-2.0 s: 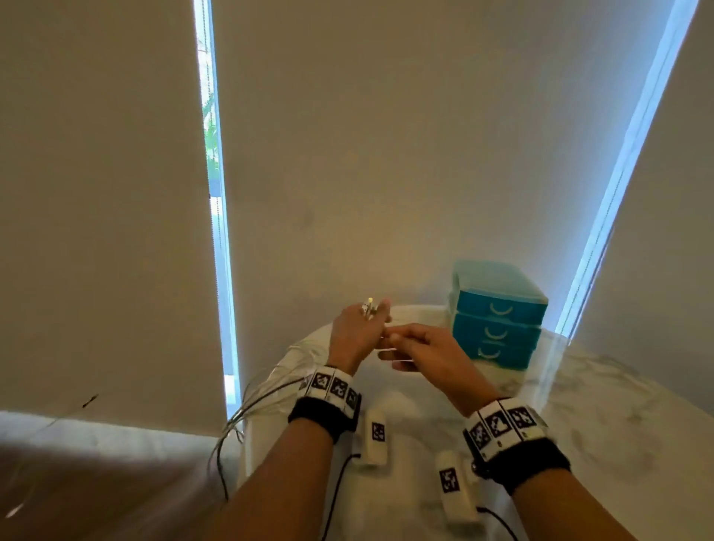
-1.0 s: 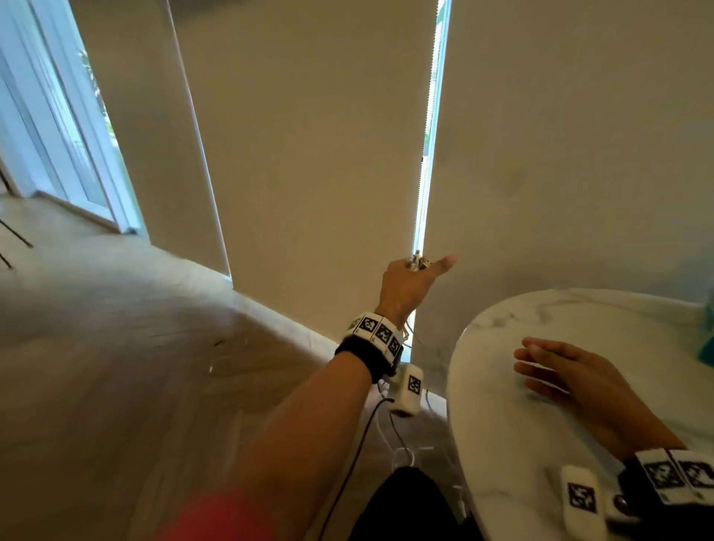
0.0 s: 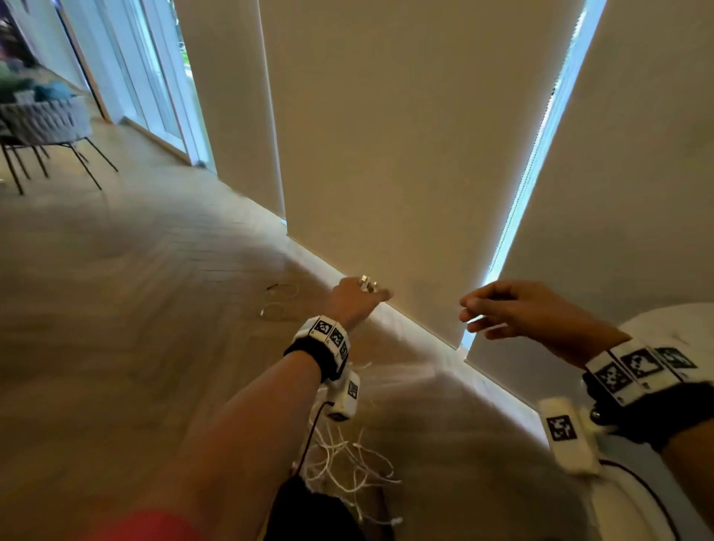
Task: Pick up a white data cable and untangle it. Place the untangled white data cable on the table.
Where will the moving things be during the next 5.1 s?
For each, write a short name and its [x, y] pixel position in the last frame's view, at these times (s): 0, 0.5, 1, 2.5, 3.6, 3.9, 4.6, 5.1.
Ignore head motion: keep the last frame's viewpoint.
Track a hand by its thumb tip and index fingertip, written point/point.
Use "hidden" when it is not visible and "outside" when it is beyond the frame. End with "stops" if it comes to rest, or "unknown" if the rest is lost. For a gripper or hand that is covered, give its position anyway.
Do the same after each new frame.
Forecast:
bundle of mostly white data cables: [335, 441] [302, 370] [246, 310] [199, 307] [523, 315] outside outside outside
short white data cable: [279, 299] [279, 299] [279, 299] [262, 283] hidden hidden hidden hidden
left hand: [395, 287]/[374, 303] [278, 263]/[276, 272] [233, 258]/[232, 269] [197, 261]/[209, 274] [638, 150]/[613, 204] outside unknown
right hand: [474, 301]/[467, 305] [381, 298]/[383, 304] [295, 294]/[296, 299] [249, 269]/[243, 255] [618, 261]/[610, 254] outside outside outside

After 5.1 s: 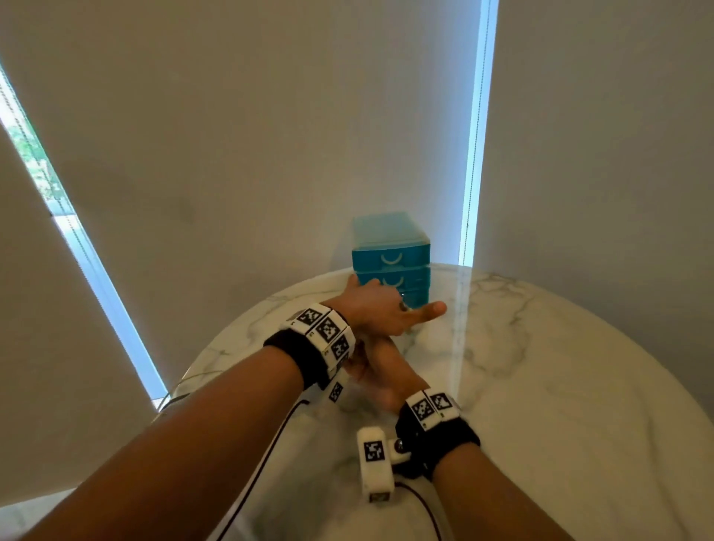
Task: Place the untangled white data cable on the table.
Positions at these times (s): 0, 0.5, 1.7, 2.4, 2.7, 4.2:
bundle of mostly white data cables: [355, 348] [342, 350] [304, 259] [284, 265] [327, 310] [307, 304]
left hand: [442, 303]/[415, 317] [344, 376]/[315, 383] [266, 315]/[238, 321] [144, 298]/[112, 313] [133, 394]/[138, 322] [202, 306]/[176, 286]
right hand: [360, 331]/[349, 331] [392, 296]/[398, 328] [368, 251]/[382, 261] [404, 233]/[414, 248] [368, 282]/[395, 293] [441, 233]/[431, 269]

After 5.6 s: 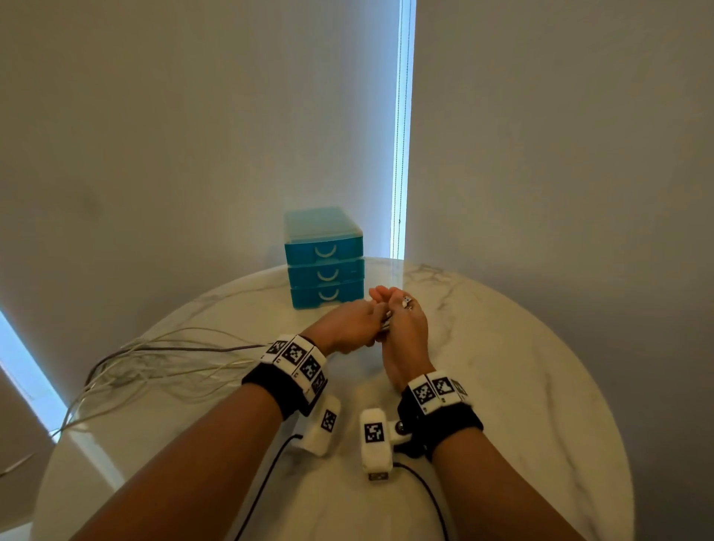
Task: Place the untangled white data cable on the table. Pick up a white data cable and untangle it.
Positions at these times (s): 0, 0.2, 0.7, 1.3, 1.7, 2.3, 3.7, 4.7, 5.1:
bundle of mostly white data cables: [218, 359] [218, 354] [221, 350] [211, 340] [190, 356] [328, 314] [211, 234] [206, 325] [241, 275]
left hand: [386, 300]/[376, 336] [381, 303]/[374, 329] [375, 287]/[360, 318] [361, 278]/[350, 298] [360, 321]/[348, 334] [320, 285]/[301, 313] [187, 266]/[168, 299] [75, 451]/[45, 393] [221, 250]/[222, 222]
right hand: [396, 294]/[382, 291] [409, 284]/[392, 283] [397, 294]/[379, 304] [398, 283]/[399, 273] [349, 350]/[350, 333] [345, 327]/[349, 333] [302, 185]/[271, 199] [327, 187]/[307, 212] [314, 220]/[301, 250]

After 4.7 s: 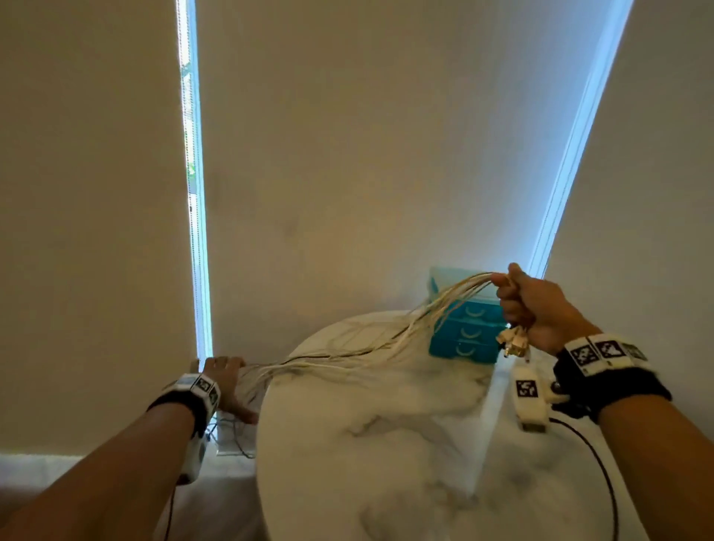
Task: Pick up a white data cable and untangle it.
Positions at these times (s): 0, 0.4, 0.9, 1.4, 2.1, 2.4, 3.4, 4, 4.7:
bundle of mostly white data cables: [379, 348] [427, 317] [513, 366] [501, 354] [525, 394] [519, 393] [535, 395] [542, 399] [547, 397]
left hand: [258, 416]/[240, 363] [423, 295]/[417, 271] [508, 349]/[491, 378] [490, 332]/[476, 366] [512, 364]/[506, 394] [528, 343]/[520, 336] [583, 393]/[583, 349] [538, 387]/[504, 415] [580, 385]/[586, 359]
right hand: [515, 263]/[494, 280] [498, 287]/[485, 310] [551, 372]/[542, 375] [530, 354]/[498, 364] [522, 355]/[514, 387] [524, 363]/[509, 380] [518, 376]/[504, 392] [561, 372]/[523, 365] [522, 382]/[513, 395]

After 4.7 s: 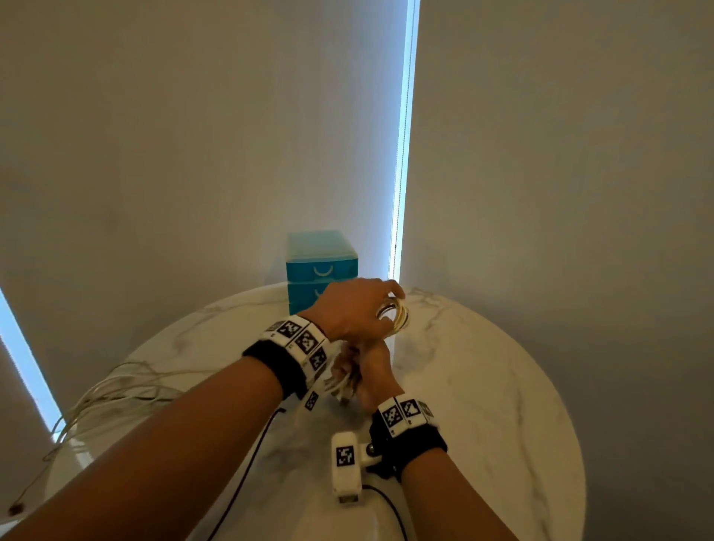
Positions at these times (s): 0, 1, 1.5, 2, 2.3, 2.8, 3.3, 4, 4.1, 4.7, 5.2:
bundle of mostly white data cables: [374, 338] [376, 352] [386, 352] [381, 353] [348, 370] [332, 371] [353, 345] [356, 337] [359, 333] [370, 333] [375, 328]
left hand: [394, 320]/[402, 295] [350, 357]/[340, 379] [367, 344]/[348, 346] [346, 324]/[317, 348] [338, 312]/[314, 349] [353, 339]/[325, 350] [348, 326]/[363, 305] [368, 295]/[369, 296] [372, 292]/[372, 292] [386, 305]/[393, 304] [405, 306]/[405, 297]
right hand: [357, 329]/[346, 344] [384, 314]/[387, 342] [388, 307]/[395, 344] [389, 291]/[391, 332] [342, 300]/[354, 344] [312, 399]/[320, 382] [339, 383]/[348, 366] [333, 341]/[327, 332] [338, 320]/[329, 319] [334, 323]/[342, 349] [346, 315]/[348, 340]

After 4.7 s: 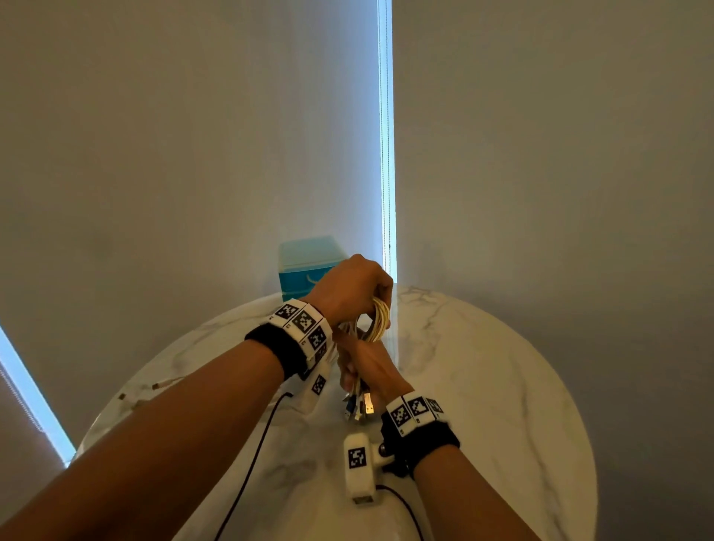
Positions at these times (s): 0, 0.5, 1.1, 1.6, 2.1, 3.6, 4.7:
bundle of mostly white data cables: [366, 338] [370, 332] [371, 326] [361, 329] [365, 336] [378, 348] [398, 338]
left hand: [379, 307]/[386, 306] [398, 307]/[398, 299] [395, 304]/[397, 296] [370, 296]/[383, 294] [386, 293]/[395, 300] [347, 365]/[340, 375] [357, 347]/[345, 367]
right hand: [329, 331]/[339, 356] [341, 321]/[344, 347] [342, 320]/[342, 335] [329, 329]/[339, 349] [341, 320]/[338, 347] [386, 308]/[375, 333] [371, 307]/[387, 336]

